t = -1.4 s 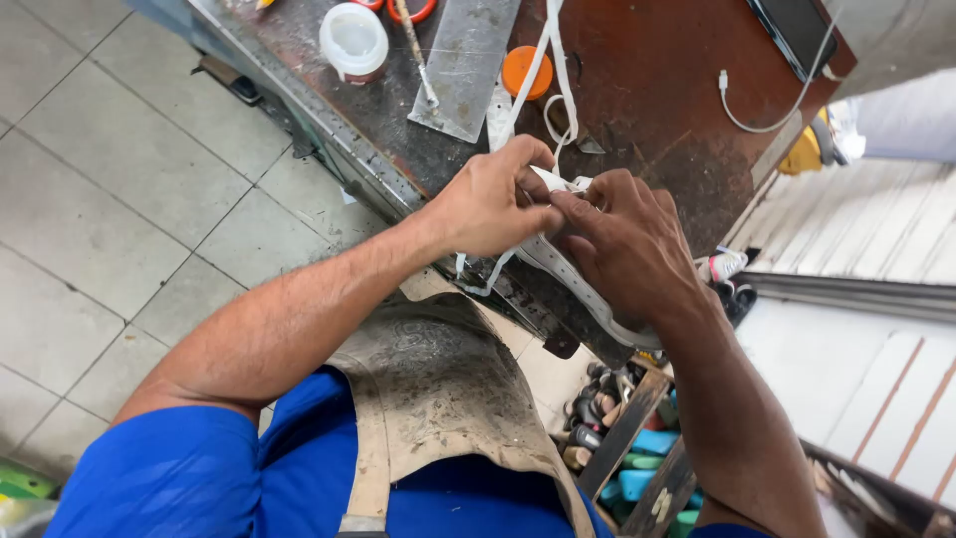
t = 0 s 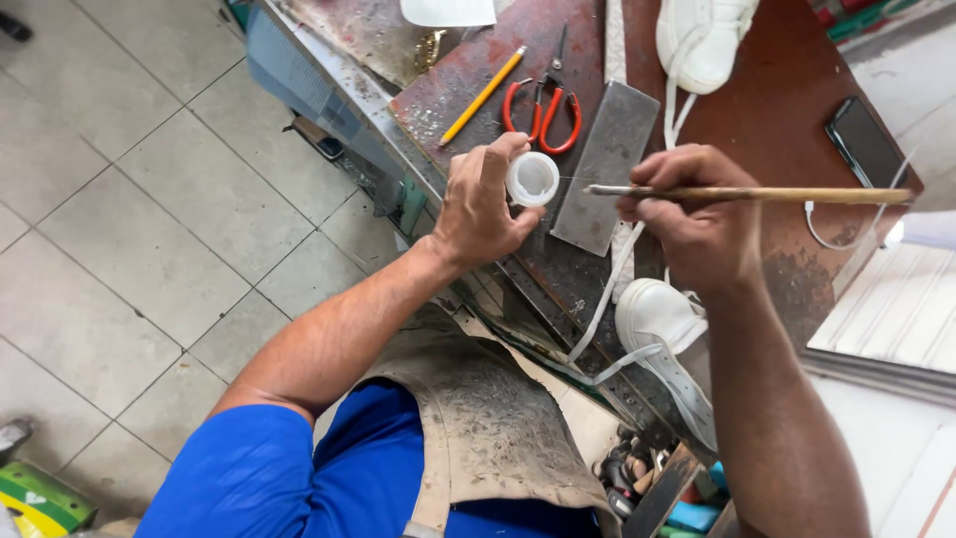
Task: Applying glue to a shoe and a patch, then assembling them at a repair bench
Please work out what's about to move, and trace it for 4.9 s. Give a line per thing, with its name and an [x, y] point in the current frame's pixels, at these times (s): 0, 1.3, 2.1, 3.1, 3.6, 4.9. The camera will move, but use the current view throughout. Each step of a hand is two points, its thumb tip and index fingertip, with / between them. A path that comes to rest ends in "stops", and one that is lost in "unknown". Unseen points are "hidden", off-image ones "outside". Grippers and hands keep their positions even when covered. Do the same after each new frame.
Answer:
white sneaker without a tongue: [675, 356] [675, 356] [690, 375] [663, 357] stops
small white glue jar: [532, 179] [791, 274] [780, 280] stops
wooden-handled glue brush: [747, 194] [899, 314] outside [857, 413] stops
left hand: [536, 208]/[522, 138] [761, 301]/[835, 233] [706, 353]/[723, 325] [688, 334]/[699, 316] stops
right hand: [639, 192]/[656, 189] [865, 297]/[875, 295] [871, 441]/[895, 432] [786, 369]/[797, 378] stops

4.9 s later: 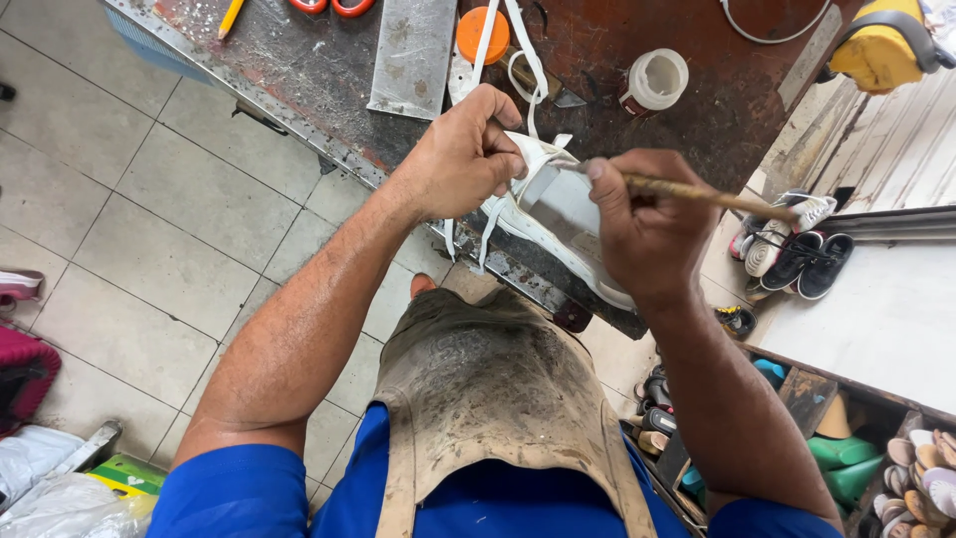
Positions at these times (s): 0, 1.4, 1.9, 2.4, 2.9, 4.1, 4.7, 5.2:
white sneaker without a tongue: [556, 220] [583, 223] [588, 221] [590, 223] [592, 229] stops
wooden-handled glue brush: [672, 190] [823, 35] [796, 69] [724, 155] [680, 149] [679, 173] [688, 211] [721, 222]
left hand: [512, 166]/[514, 132] [602, 284]/[540, 163] [623, 291]/[544, 173] [625, 282]/[524, 189] [627, 297]/[521, 193] [631, 303]/[521, 189] stops
right hand: [597, 160]/[608, 174] [757, 45]/[774, 33] [769, 64]/[794, 56] [632, 181]/[649, 174] [612, 165]/[630, 160] [606, 190]/[630, 178] [613, 215]/[630, 218] [655, 205]/[656, 222]

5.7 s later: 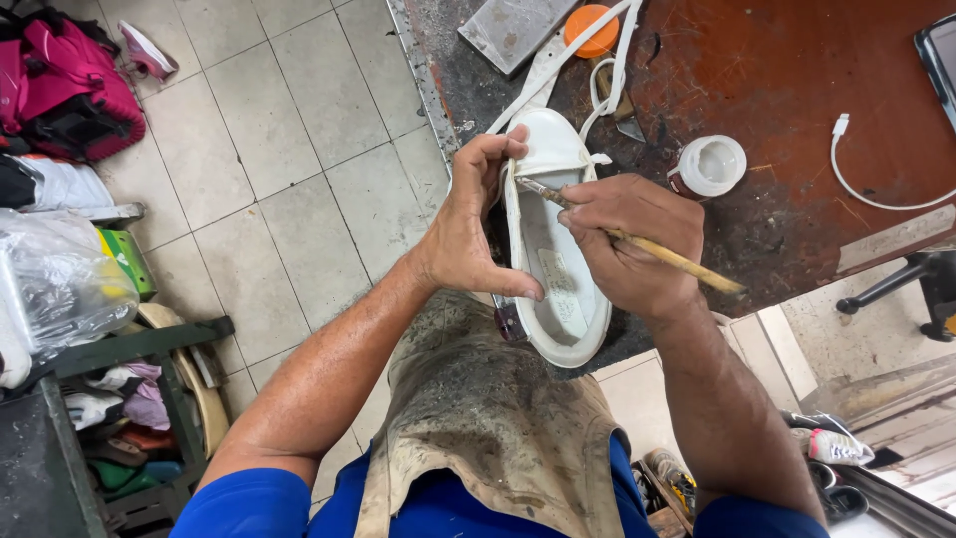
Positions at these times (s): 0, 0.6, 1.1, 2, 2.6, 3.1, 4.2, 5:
white sneaker without a tongue: [556, 239] [556, 240] [554, 239] [549, 216] [541, 185] [542, 187] [546, 196] [547, 199]
wooden-handled glue brush: [627, 236] [677, 260] [684, 262] [807, 174] [903, 258] [602, 252] [601, 251] [580, 241]
left hand: [537, 304]/[508, 142] [543, 305]/[511, 141] [541, 303]/[508, 143] [506, 227]/[498, 109] [481, 96]/[494, 78] [494, 166]/[510, 174] [504, 178]/[520, 188] [502, 182]/[511, 189]
right hand: [564, 205]/[570, 220] [591, 216]/[600, 232] [613, 201]/[625, 220] [758, 163]/[750, 158] [932, 237]/[931, 269] [582, 213]/[571, 210] [583, 199]/[577, 208] [573, 181]/[569, 192]

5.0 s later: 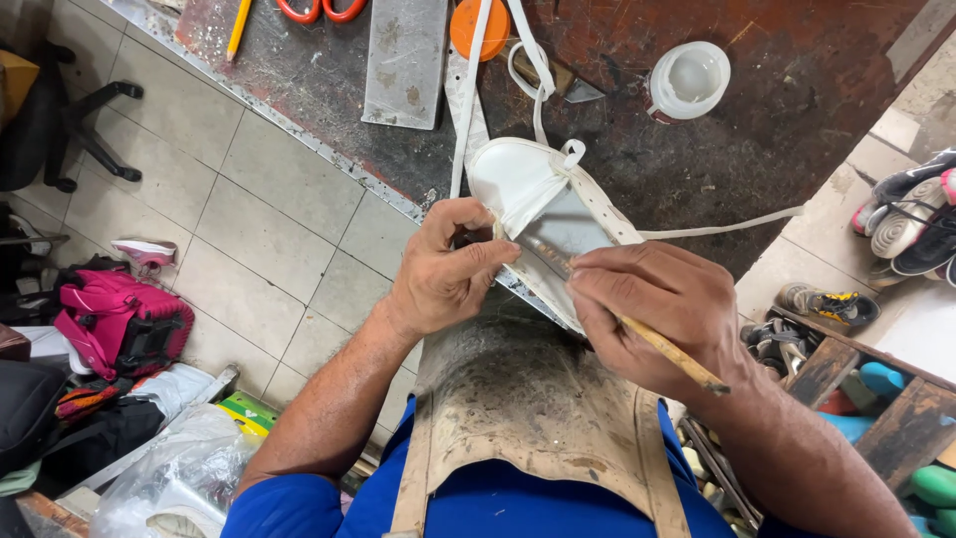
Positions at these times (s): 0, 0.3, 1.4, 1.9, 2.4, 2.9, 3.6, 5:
wooden-handled glue brush: [624, 317] [686, 323] [657, 309] [634, 310] [629, 294] [643, 332] [653, 299] [597, 313]
left hand: [505, 252]/[517, 252] [503, 249]/[519, 252] [504, 245]/[521, 252] [503, 247]/[520, 254] [503, 243]/[520, 253] [502, 245]/[523, 254] [505, 246]/[519, 254] [497, 247]/[489, 185]
right hand: [578, 254]/[583, 275] [624, 274]/[629, 298] [622, 254]/[606, 279] [599, 254]/[584, 275] [607, 243]/[588, 262] [607, 277]/[599, 298] [605, 249]/[617, 259] [559, 269]/[574, 282]

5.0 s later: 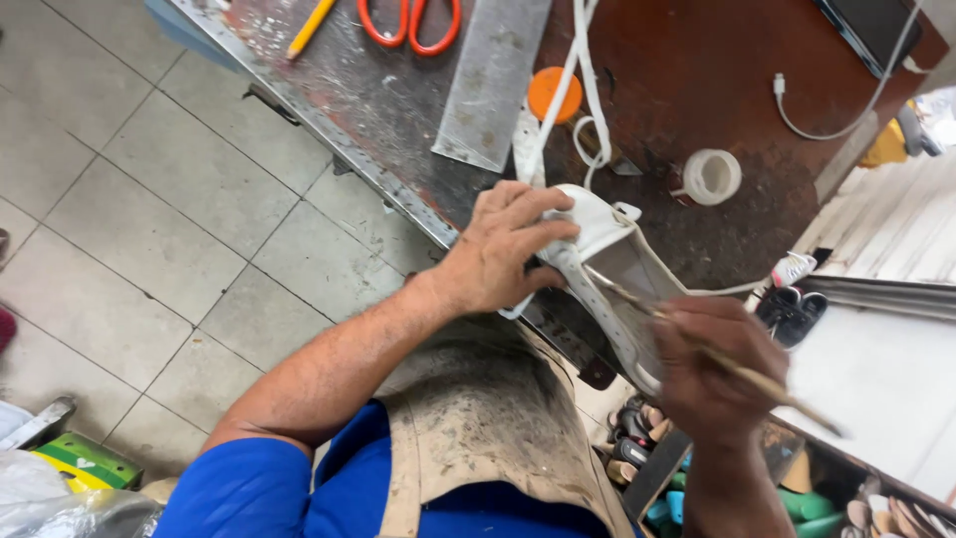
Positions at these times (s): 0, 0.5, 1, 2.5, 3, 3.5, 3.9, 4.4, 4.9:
white sneaker without a tongue: [612, 284] [636, 283] stops
wooden-handled glue brush: [710, 351] hidden hidden [842, 161] [891, 451] outside outside outside outside
white shoe tongue patch with logo: hidden outside outside [582, 390] outside outside outside outside outside
left hand: [572, 286]/[574, 230] [528, 211]/[524, 150] outside [525, 374]/[490, 328] [453, 521]/[436, 468] outside outside outside outside

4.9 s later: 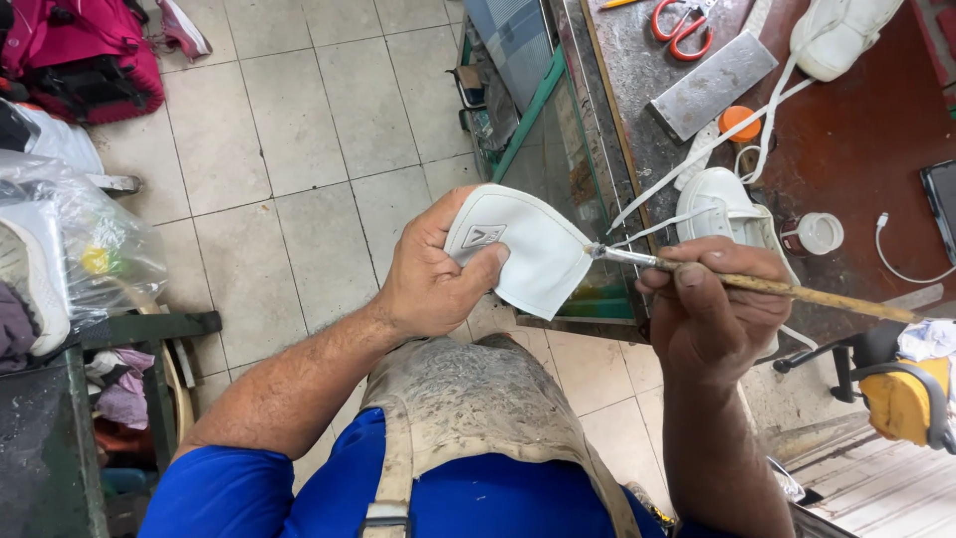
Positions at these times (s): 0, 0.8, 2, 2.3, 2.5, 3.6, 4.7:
wooden-handled glue brush: [754, 282] [713, 355] [725, 351] [692, 373] [710, 360] [723, 314] [716, 385]
white shoe tongue patch with logo: [521, 248] [520, 241] [520, 263] [518, 251] [519, 255] [508, 282] [483, 246]
left hand: [502, 245]/[509, 201] [497, 242]/[505, 201] [500, 258]/[505, 220] [496, 257]/[504, 212] [496, 251]/[503, 210] [492, 277]/[499, 240] [459, 245]/[458, 199]
right hand: [690, 268]/[713, 261] [624, 339]/[640, 351] [645, 335]/[664, 349] [599, 352]/[620, 371] [633, 345]/[652, 359] [668, 300]/[691, 297] [615, 353]/[619, 354]

